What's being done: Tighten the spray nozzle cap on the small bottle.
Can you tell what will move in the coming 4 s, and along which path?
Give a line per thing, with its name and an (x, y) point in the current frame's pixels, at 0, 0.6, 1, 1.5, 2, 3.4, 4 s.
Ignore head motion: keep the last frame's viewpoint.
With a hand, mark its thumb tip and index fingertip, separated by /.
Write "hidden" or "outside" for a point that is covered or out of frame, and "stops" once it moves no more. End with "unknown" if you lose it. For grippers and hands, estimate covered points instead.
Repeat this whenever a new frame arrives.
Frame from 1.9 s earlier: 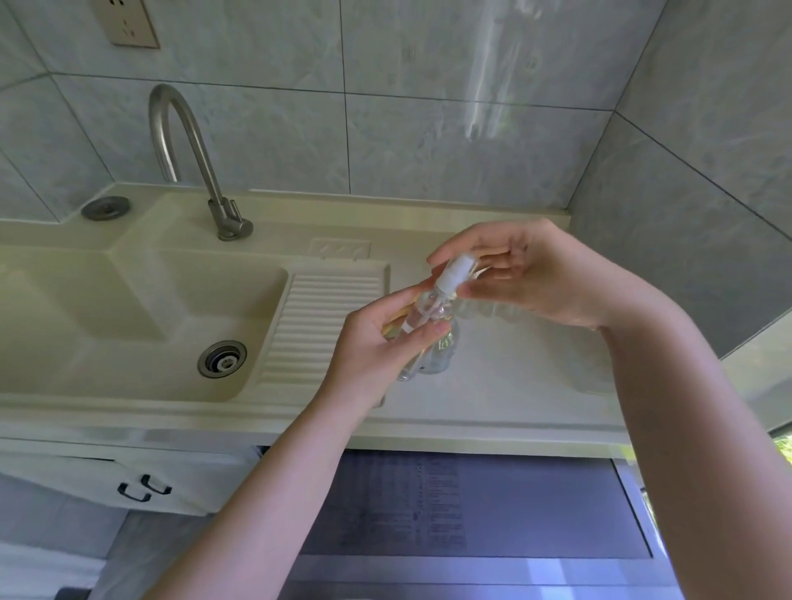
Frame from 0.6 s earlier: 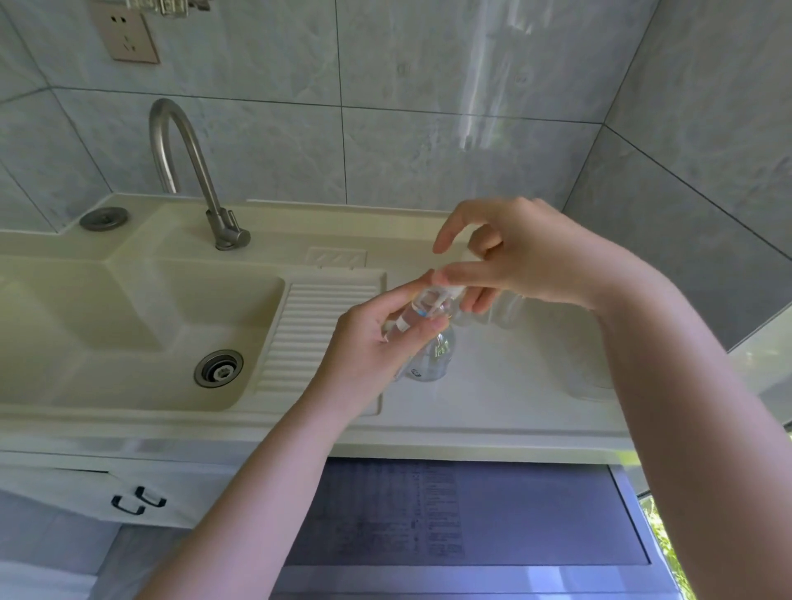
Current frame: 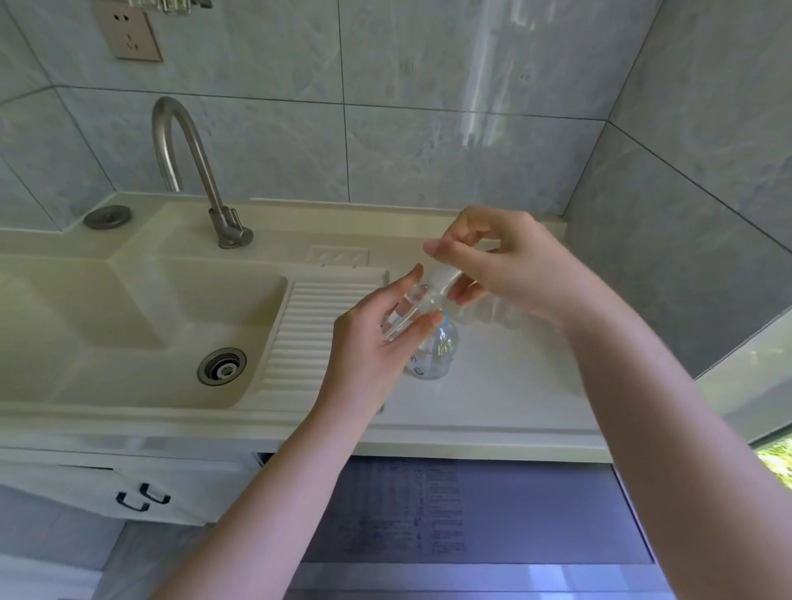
small clear spray bottle with white cap: (418, 304) (421, 308) (430, 310) (444, 329) (473, 337) (583, 282) (579, 283)
left hand: (439, 313)/(424, 267) (441, 317)/(429, 278) (449, 316)/(438, 283) (455, 331)/(453, 304) (489, 344)/(468, 317) (536, 343)/(546, 330) (537, 337)/(546, 330)
right hand: (427, 251)/(443, 264) (460, 281)/(449, 256) (460, 280)/(445, 232) (461, 296)/(450, 260) (461, 326)/(475, 295) (584, 276)/(594, 274) (576, 278)/(591, 278)

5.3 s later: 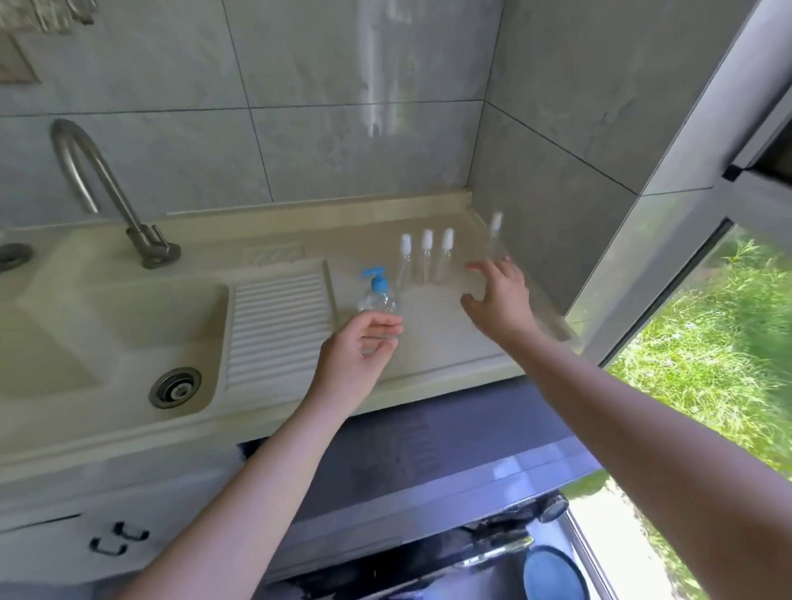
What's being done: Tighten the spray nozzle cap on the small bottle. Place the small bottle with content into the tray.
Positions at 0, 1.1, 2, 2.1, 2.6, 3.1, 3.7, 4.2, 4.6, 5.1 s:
small clear bottle: (405, 271) (405, 271) (405, 271) (405, 271) (397, 269) (348, 249) (346, 280) (352, 286) stops
white spray nozzle with tube: (406, 245) (406, 245) (406, 245) (406, 245) (400, 240) (372, 211) (359, 236) (368, 244) (377, 234) (376, 242)
left hand: (391, 343)/(397, 325) (368, 295)/(368, 281) (335, 264)/(340, 253) (335, 262)/(341, 252) (334, 272)/(337, 259) (356, 254)/(336, 227) (360, 275)/(354, 265) (373, 281)/(364, 266) (378, 281)/(365, 266) (379, 288)/(366, 272)
right hand: (468, 297)/(471, 268) (461, 306)/(463, 272) (405, 245)/(405, 219) (403, 245)/(402, 223) (406, 248)/(395, 232) (369, 224)/(361, 197) (354, 247)/(352, 227) (357, 236)/(371, 211) (358, 241)/(374, 222) (371, 258)/(372, 228)

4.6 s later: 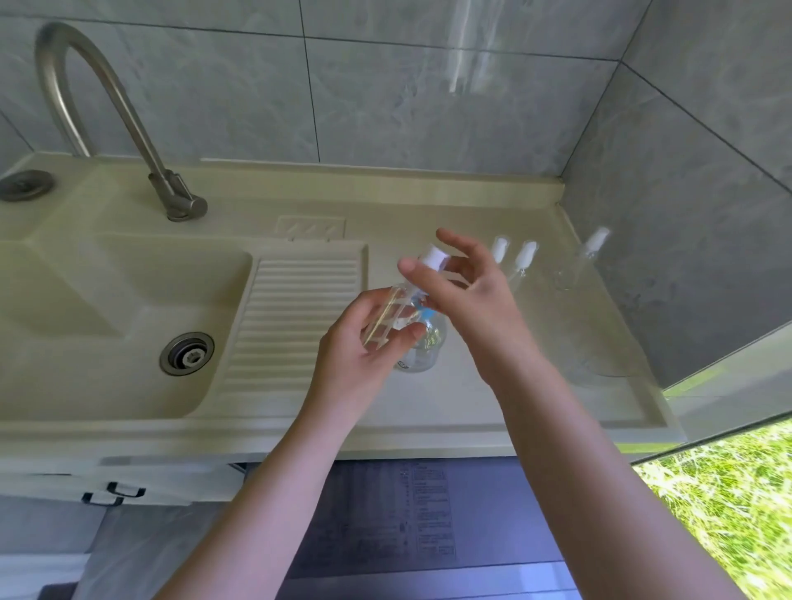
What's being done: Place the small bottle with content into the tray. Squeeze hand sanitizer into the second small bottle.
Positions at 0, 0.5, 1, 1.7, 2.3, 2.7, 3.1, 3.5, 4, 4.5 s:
small clear bottle: (392, 315) (387, 321) (381, 323) (387, 346) (376, 335) (378, 331) (381, 321) stops
white spray nozzle with tube: (432, 261) (428, 274) (469, 249) (511, 364) (486, 364) stops
left hand: (420, 323)/(407, 294) (419, 333)/(406, 303) (408, 341)/(392, 308) (414, 361)/(405, 336) (399, 346)/(389, 325) (397, 340)/(381, 315) (392, 331)/(381, 296) (393, 327)/(384, 286) stops
right hand: (402, 265)/(431, 232) (416, 290)/(426, 242) (441, 260)/(450, 243) (502, 362)/(516, 363) (480, 350)/(501, 338) (432, 256)/(427, 262) (407, 263)/(399, 276) (406, 269)/(396, 282) (415, 256)/(401, 279) (415, 263)/(403, 284)

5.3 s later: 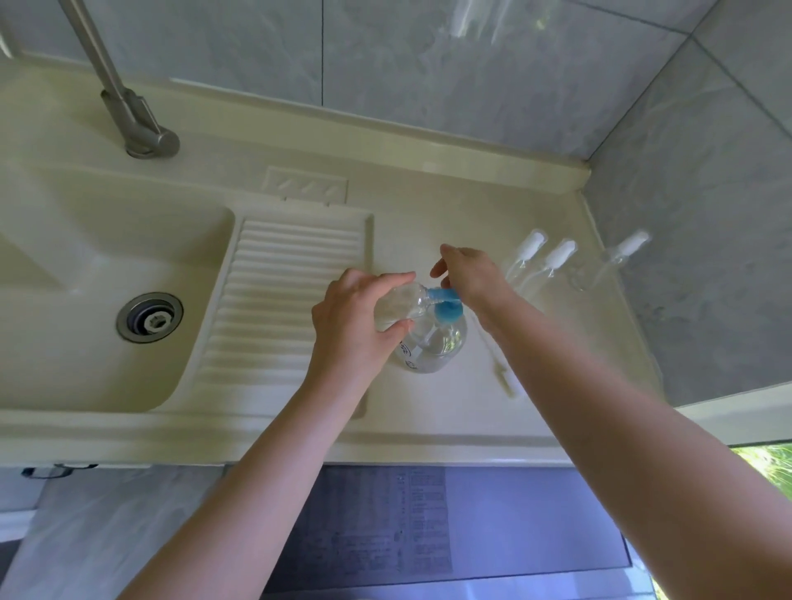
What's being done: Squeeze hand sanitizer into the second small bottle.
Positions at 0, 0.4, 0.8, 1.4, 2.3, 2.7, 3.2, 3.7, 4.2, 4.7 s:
right hand: (449, 251)/(432, 275) (449, 249)/(438, 269) (457, 243)/(451, 258) (439, 235)/(440, 248) (450, 240)/(436, 257) (447, 239)/(436, 254) (449, 244)/(436, 255) (462, 243)/(450, 252) (460, 237)/(456, 244) (467, 228)/(461, 228)

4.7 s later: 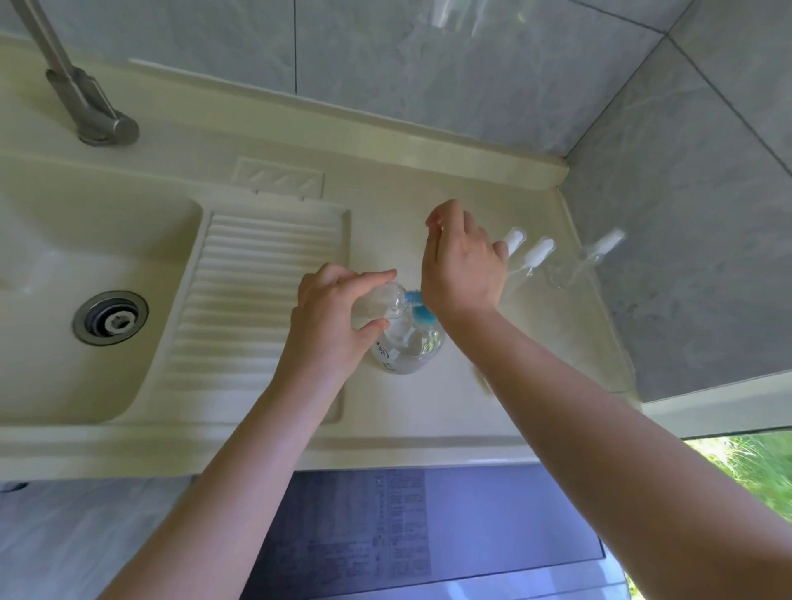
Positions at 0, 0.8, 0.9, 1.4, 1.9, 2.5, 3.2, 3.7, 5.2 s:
left hand: (386, 320)/(392, 268) (385, 322)/(389, 266) (386, 321)/(391, 265) (386, 322)/(380, 266) (387, 320)/(376, 280) stops
right hand: (445, 226)/(440, 225) (444, 248)/(431, 247) (440, 243)/(432, 247) (431, 240)/(433, 239) (427, 237)/(423, 232) (442, 260)/(426, 252) (436, 257)/(424, 245) (442, 258)/(423, 240) (444, 259)/(426, 245)

